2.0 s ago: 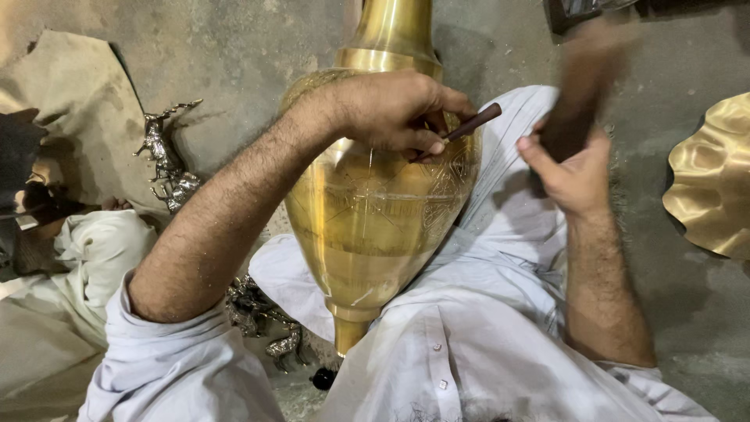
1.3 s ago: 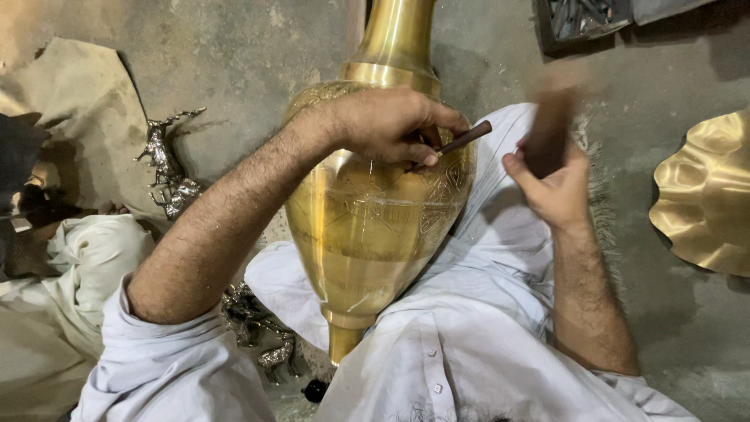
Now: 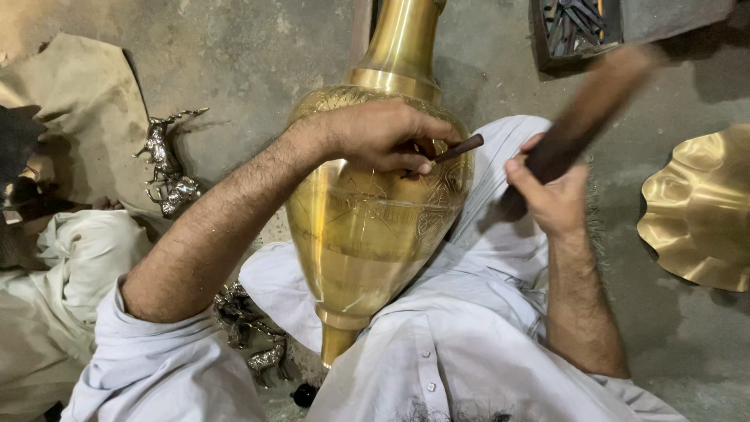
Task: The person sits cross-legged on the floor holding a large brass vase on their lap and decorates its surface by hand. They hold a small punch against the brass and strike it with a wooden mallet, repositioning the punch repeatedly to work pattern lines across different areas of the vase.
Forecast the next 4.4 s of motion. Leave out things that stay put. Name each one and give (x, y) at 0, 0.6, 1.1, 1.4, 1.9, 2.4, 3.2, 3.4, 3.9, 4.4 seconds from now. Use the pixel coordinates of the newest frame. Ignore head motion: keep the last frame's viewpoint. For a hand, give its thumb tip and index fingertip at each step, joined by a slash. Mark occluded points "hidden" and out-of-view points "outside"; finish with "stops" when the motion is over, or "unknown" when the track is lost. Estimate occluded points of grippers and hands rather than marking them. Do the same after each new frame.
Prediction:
small dark metal punch: (449, 154) (449, 156) (455, 153) (456, 157) (457, 160) (460, 158) (466, 164) stops
wooden mallet stick: (574, 129) (538, 146) (611, 132) (535, 157) (519, 150) (607, 137) (544, 163) (629, 138) (529, 158) (539, 157)
left hand: (433, 175)/(463, 143) (428, 177)/(462, 147) (436, 175)/(472, 142) (438, 177)/(468, 150) (435, 180)/(458, 156) (436, 183)/(473, 152) (440, 185)/(467, 159) stops
right hand: (510, 161)/(521, 148) (502, 165)/(519, 146) (528, 154)/(545, 143) (509, 173)/(531, 143) (504, 167)/(522, 146) (525, 163)/(547, 148) (526, 172)/(547, 156) (535, 160)/(557, 148) (527, 168)/(544, 153) (530, 168)/(550, 152)

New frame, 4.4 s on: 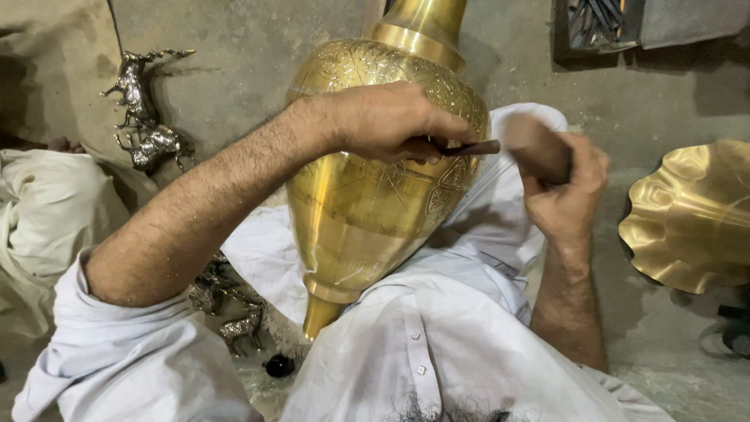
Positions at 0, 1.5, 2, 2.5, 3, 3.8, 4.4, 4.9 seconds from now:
small dark metal punch: (466, 149) (462, 160) (480, 159) (485, 161) (451, 86) (462, 159) (470, 159) (467, 154)
wooden mallet stick: (537, 149) (535, 151) (679, 148) (669, 164) (674, 165) (643, 182) (585, 163) (633, 160)
large engraved brass vase: (384, 164) (396, 157) (407, 154) (410, 153) (399, 155) stops
left hand: (437, 169)/(468, 148) (429, 178)/(466, 154) (450, 177)/(483, 155) (450, 176)/(487, 157) (436, 123)/(472, 77) (437, 173)/(479, 150) (439, 172)/(478, 155) (437, 167)/(482, 146)
right hand: (525, 159)/(548, 145) (520, 202)/(548, 188) (554, 188)/(589, 178) (550, 182)/(582, 170) (572, 182)/(600, 173) (549, 192)/(571, 184) (555, 182)/(586, 170) (545, 169)/(562, 165)

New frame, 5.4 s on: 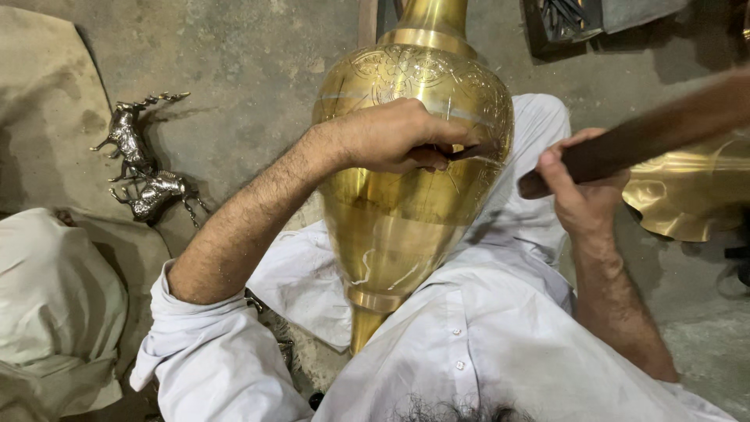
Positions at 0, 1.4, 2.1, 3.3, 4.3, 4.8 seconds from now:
small dark metal punch: (466, 152) (461, 157) (458, 160) (451, 166) (275, 123) (277, 211)
wooden mallet stick: (639, 135) (647, 132) (648, 132) (531, 154) (568, 142) (535, 157)
left hand: (444, 169)/(486, 140) (438, 175)/(474, 147) (436, 175)/(466, 151) (429, 179)/(456, 158) (297, 143)/(287, 111) (291, 219)/(273, 199)
right hand: (555, 151)/(577, 140) (554, 155)/(571, 149) (559, 150)/(576, 145) (558, 156)/(562, 147) (524, 162)/(534, 156) (502, 164)/(506, 170)

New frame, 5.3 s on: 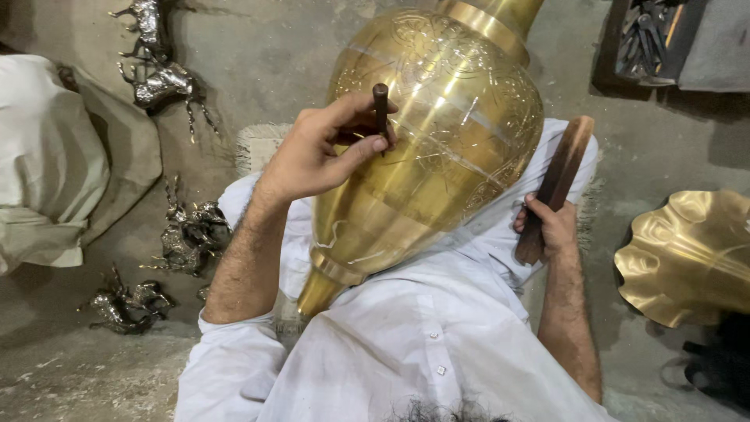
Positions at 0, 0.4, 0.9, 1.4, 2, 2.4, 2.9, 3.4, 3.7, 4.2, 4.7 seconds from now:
small dark metal punch: (382, 115) (370, 118) (390, 51) (437, 39) (441, 37) (435, 36) (441, 21) (440, 21) (437, 18) (443, 13) (447, 13)
wooden mallet stick: (555, 188) (550, 186) (587, 134) (529, 30) outside outside outside outside outside outside outside
left hand: (375, 144)/(381, 103) (379, 149)/(379, 109) (400, 76)/(389, 38) (443, 74)/(438, 27) (449, 71)/(447, 28) (442, 71)/(441, 34) (445, 61)/(439, 19) (444, 58)/(441, 11) (442, 55)/(441, 10) (450, 47)/(447, 6) (454, 48)/(452, 8)
right hand: (520, 182)/(522, 186) (516, 181)/(516, 184) (541, 166)/(548, 157) (606, 65)/(618, 17) outside outside outside outside outside outside outside

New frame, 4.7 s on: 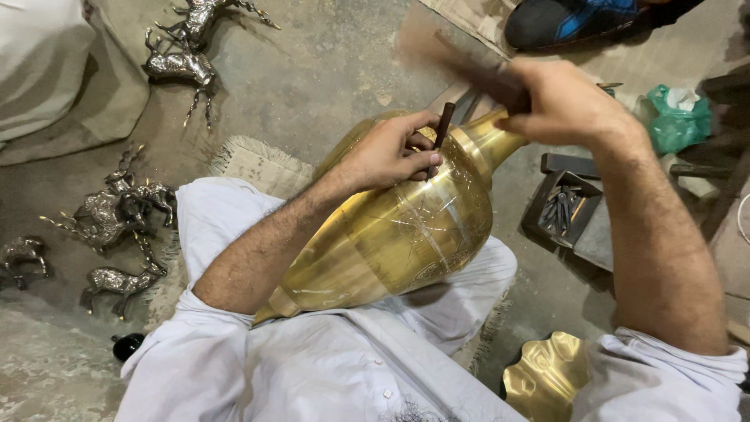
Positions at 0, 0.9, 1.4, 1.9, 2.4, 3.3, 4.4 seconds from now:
small dark metal punch: (442, 131) (441, 134) (446, 135) (446, 138) (450, 144) (462, 159) (461, 185)
wooden mallet stick: (471, 68) (474, 66) (466, 93) (475, 70) (495, 65) (558, 98) (526, 149)
left hand: (438, 157)/(446, 130) (437, 160)/(448, 131) (439, 163)/(445, 137) (439, 164)/(445, 133) (448, 166)/(454, 129) (459, 186)/(465, 149) (452, 211)/(460, 182)
right hand: (506, 114)/(516, 79) (505, 129)/(508, 90) (519, 134)/(514, 99) (515, 119)/(523, 87) (514, 119)/(519, 74) (526, 147)/(548, 108) (570, 179)/(574, 156)

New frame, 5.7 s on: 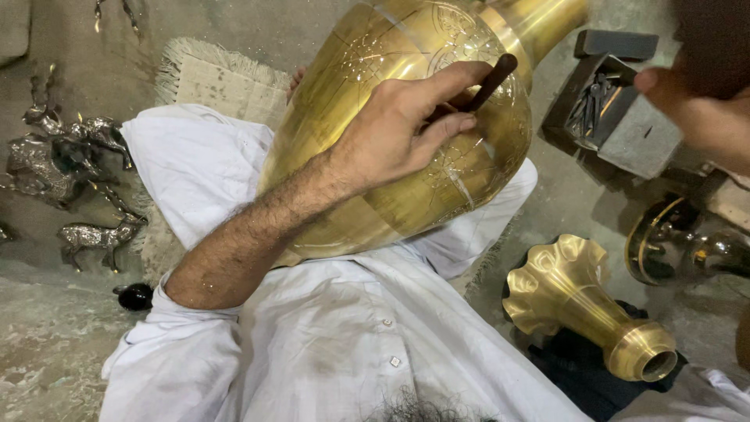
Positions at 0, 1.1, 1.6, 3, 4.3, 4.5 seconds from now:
small dark metal punch: (487, 87) (469, 80) (316, 41) (390, 170) (436, 221) hidden
wooden mallet stick: (709, 41) (590, 51) (630, 156) (477, 177) (610, 163) (530, 173)
large engraved brass vase: (404, 131) (399, 125) (402, 120) (384, 125) (401, 121) (401, 121)
left hand: (471, 121)/(486, 66) (454, 112)/(467, 65) (344, 75)/(338, 35) (386, 191)/(393, 157) (419, 231)/(440, 225) (462, 350)/(473, 345)
right hand: (643, 73)/(661, 52) (656, 104)/(681, 51) (539, 170)/(560, 163) (455, 204)/(473, 193) (536, 173)/(559, 167) (486, 173)/(492, 174)

